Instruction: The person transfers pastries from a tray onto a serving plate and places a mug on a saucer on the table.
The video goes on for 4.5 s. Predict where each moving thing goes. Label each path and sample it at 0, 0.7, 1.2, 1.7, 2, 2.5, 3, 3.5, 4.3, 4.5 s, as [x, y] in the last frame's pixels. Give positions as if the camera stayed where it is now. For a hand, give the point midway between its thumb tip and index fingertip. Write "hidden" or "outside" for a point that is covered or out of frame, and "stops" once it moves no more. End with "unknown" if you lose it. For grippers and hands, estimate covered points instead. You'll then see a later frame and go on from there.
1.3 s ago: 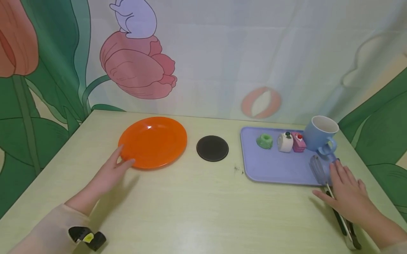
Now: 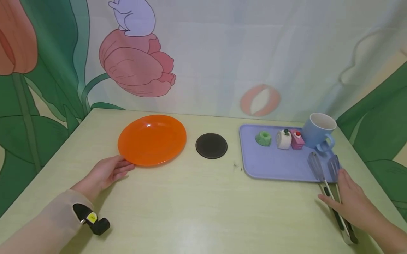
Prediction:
metal serving tongs: [333, 193] [333, 192] [333, 193] [333, 193] [333, 192] [334, 192] [335, 188] [337, 188] stops
right hand: [319, 177] [327, 182] [326, 184] [325, 183] [323, 182] [323, 183] [324, 184] [328, 183] stops

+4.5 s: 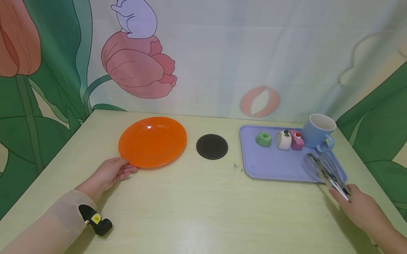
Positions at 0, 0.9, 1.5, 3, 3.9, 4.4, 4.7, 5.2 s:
metal serving tongs: [337, 186] [331, 183] [327, 181] [311, 176] [305, 173] [303, 171] [301, 169] [299, 168]
right hand: [328, 184] [320, 182] [317, 182] [304, 175] [297, 173] [296, 168] [293, 167] [292, 166]

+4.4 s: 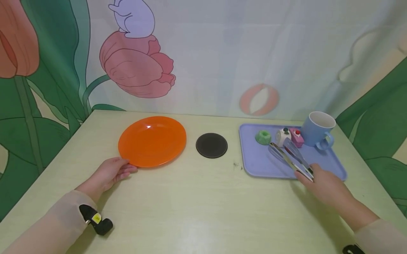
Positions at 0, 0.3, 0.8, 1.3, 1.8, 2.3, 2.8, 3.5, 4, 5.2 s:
metal serving tongs: [302, 169] [300, 167] [298, 166] [298, 165] [296, 165] [294, 163] [291, 162] [290, 161] [287, 160] [287, 155]
right hand: [295, 166] [293, 166] [291, 165] [290, 164] [290, 164] [287, 163] [285, 162] [283, 159] [282, 158] [282, 155]

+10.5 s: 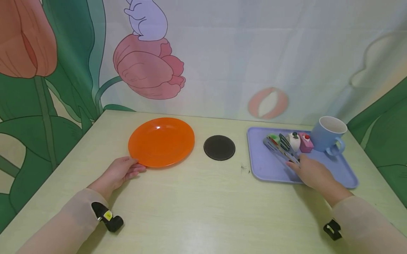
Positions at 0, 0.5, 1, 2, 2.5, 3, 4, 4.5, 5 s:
metal serving tongs: [291, 157] [291, 158] [291, 157] [285, 155] [282, 154] [279, 155] [274, 154] [269, 154] [265, 153]
green ring-shaped pastry: [273, 141] [272, 141] [271, 139] [265, 136] [262, 135] [257, 136] [252, 135] [247, 135] [242, 135]
right hand: [286, 156] [285, 157] [285, 156] [278, 154] [275, 154] [272, 155] [268, 153] [264, 155] [261, 153]

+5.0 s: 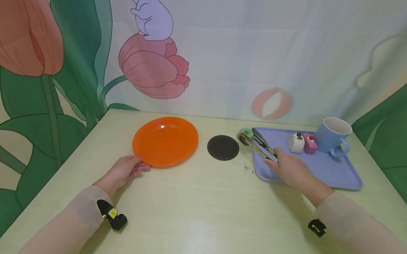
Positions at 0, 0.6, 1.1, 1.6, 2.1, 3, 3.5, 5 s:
metal serving tongs: [269, 154] [268, 154] [267, 155] [261, 155] [256, 155] [249, 154] [245, 153] [238, 151]
green ring-shaped pastry: [246, 135] [245, 135] [244, 136] [238, 136] [234, 137] [227, 137] [222, 136] [215, 134]
right hand: [265, 154] [264, 154] [263, 154] [258, 155] [253, 154] [247, 154] [243, 154] [237, 152]

